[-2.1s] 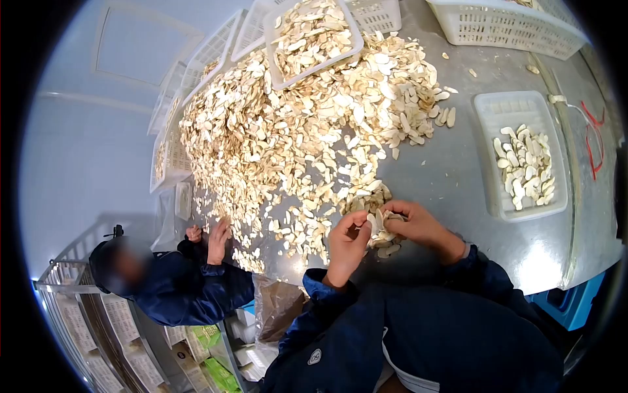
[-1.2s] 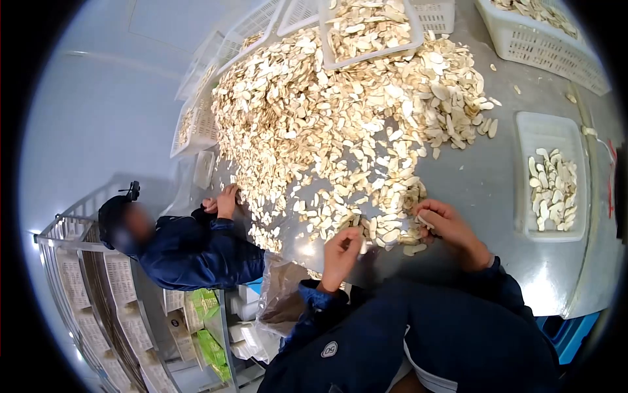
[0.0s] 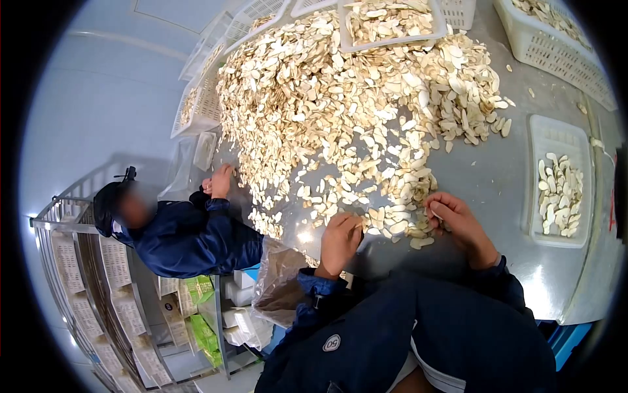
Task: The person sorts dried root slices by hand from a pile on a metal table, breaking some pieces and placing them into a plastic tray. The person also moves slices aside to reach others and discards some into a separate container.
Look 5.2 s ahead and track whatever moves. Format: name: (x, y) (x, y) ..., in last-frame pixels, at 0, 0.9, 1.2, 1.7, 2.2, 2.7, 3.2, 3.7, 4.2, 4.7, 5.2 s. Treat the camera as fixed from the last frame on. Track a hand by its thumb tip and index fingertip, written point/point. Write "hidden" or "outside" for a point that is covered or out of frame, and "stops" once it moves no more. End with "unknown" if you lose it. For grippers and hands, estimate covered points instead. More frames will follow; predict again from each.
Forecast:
oval dried root slice: hidden hidden hidden hidden hidden hidden hidden hidden (343, 152) (331, 175) (352, 177)
left hand: (359, 226)/(359, 213) (348, 204)/(345, 190) (337, 206)/(334, 203) (339, 185)/(338, 177) (324, 169)/(325, 165) (333, 172)/(333, 168) (343, 172)/(336, 179) (357, 155)/(349, 159) (349, 156)/(343, 147) (332, 159)/(336, 165) (355, 181)/(348, 180)

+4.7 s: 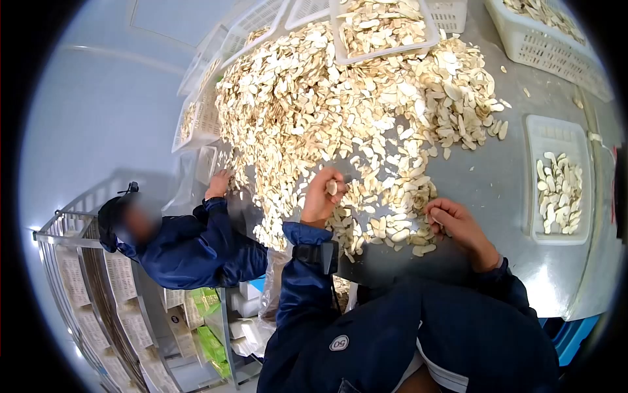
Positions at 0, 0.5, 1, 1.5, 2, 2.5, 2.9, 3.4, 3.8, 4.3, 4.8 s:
oval dried root slice: (332, 188) (352, 188) hidden hidden hidden hidden hidden hidden hidden hidden hidden
left hand: (332, 171)/(336, 178) (356, 192)/(349, 191) (359, 192)/(357, 195) (363, 185)/(364, 190) (385, 207)/(374, 202) (376, 199)/(373, 194) (376, 198)/(370, 193) (331, 124)/(338, 114) (365, 156)/(369, 143) (356, 162)/(358, 163) (362, 149)/(357, 148)

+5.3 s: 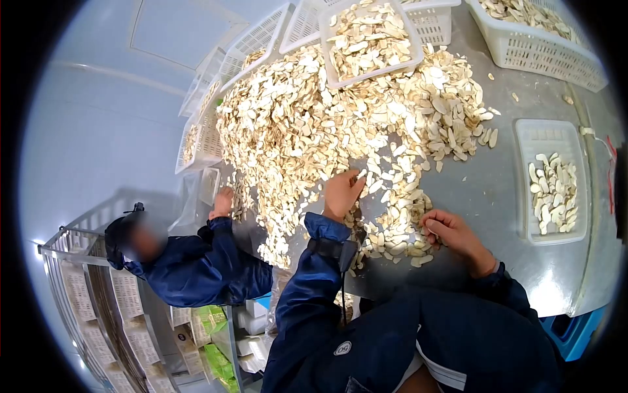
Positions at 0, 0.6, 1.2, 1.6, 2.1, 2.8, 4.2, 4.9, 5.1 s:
narrow pale root slice: (362, 175) (369, 199) hidden hidden hidden hidden hidden hidden hidden
left hand: (361, 178)/(357, 175) (368, 196)/(368, 206) (425, 226)/(429, 221) (414, 196)/(414, 192) (397, 193)/(398, 191) (388, 201)/(382, 186) (362, 179)/(363, 172) (374, 186)/(370, 181) (377, 209)/(374, 204)
right hand: (428, 221)/(421, 225) (427, 222)/(420, 226) (441, 206)/(423, 223) (440, 209)/(426, 218) (438, 211)/(424, 214) stops

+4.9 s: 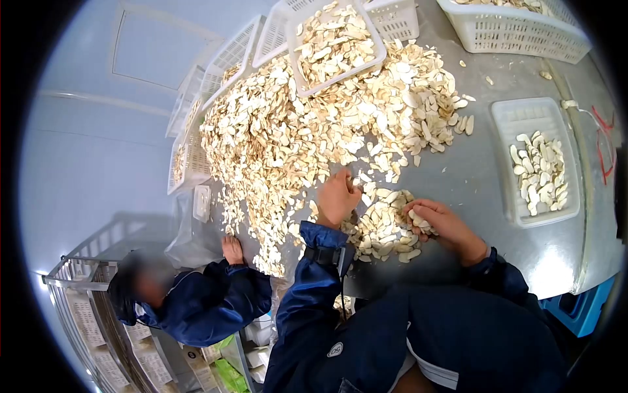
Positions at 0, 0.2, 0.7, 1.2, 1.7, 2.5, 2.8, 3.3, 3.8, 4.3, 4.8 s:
handful of dried root slices: (420, 221) (420, 221) (420, 221) (418, 224) (421, 228) (422, 227) (420, 227) (422, 228) (425, 226) (539, 161) hidden
left hand: (354, 188)/(350, 182) (359, 210)/(355, 206) (350, 190)/(346, 184) (381, 201)/(378, 191) (371, 201)/(368, 189) (364, 194)/(369, 188) (379, 203)/(387, 201) (384, 192)/(386, 182) (394, 195)/(393, 186) (387, 202)/(390, 190) (333, 231)/(338, 219)
right hand: (415, 207)/(405, 212) (415, 207)/(405, 212) (415, 206)/(404, 212) (417, 202)/(404, 213) (411, 212)/(403, 214) (412, 212)/(403, 214) (414, 207)/(402, 214) (417, 206)/(409, 217) (419, 204)/(406, 212) (539, 163)/(546, 150) (410, 239)/(402, 237)

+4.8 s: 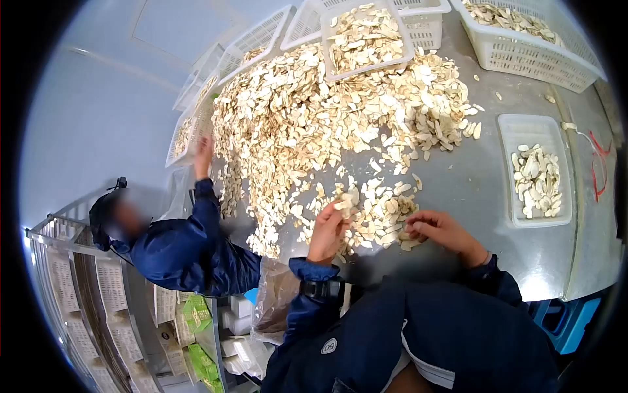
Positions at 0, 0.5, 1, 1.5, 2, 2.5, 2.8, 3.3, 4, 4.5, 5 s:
oblong dried root slice: hidden hidden hidden hidden hidden hidden (390, 201) (393, 198) (423, 204) (416, 205) (438, 215)
left hand: (341, 210)/(348, 199) (374, 209)/(378, 197) (369, 200)/(367, 194) (377, 205)/(379, 201) (380, 206)/(378, 202) (382, 201)/(380, 198) (391, 200)/(392, 194) (392, 198)/(391, 194) (418, 211)/(421, 204) (411, 212)/(411, 206) (401, 222)/(400, 220)
right hand: (417, 223)/(409, 222) (425, 210)/(417, 209) (425, 210)/(417, 209) (424, 209)/(412, 205) (425, 208)/(411, 212) (426, 212)/(415, 213) (426, 212)/(414, 214) (425, 212)/(414, 214) (423, 212)/(420, 220) (425, 211)/(421, 218) (433, 201)/(428, 209)

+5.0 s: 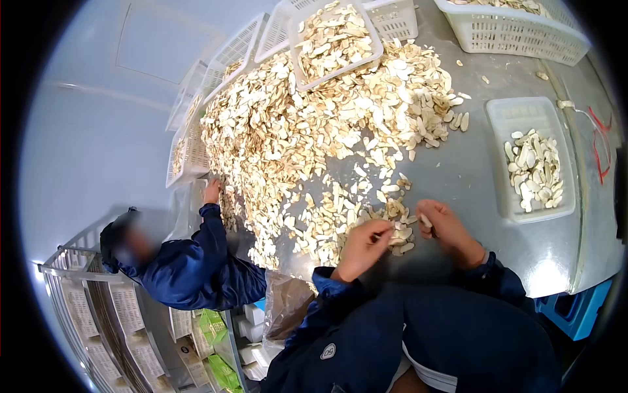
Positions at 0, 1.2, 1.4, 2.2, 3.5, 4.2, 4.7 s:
left hand: (387, 230)/(386, 228) (332, 223)/(327, 217) (351, 221)/(347, 213) (355, 226)/(351, 215) (343, 220)/(342, 211) (361, 220)/(358, 213) (346, 209)/(347, 198)
right hand: (419, 206)/(414, 215) (417, 208)/(412, 211) (416, 208)/(411, 211) (417, 208)/(411, 212) (410, 216)/(407, 214) stops

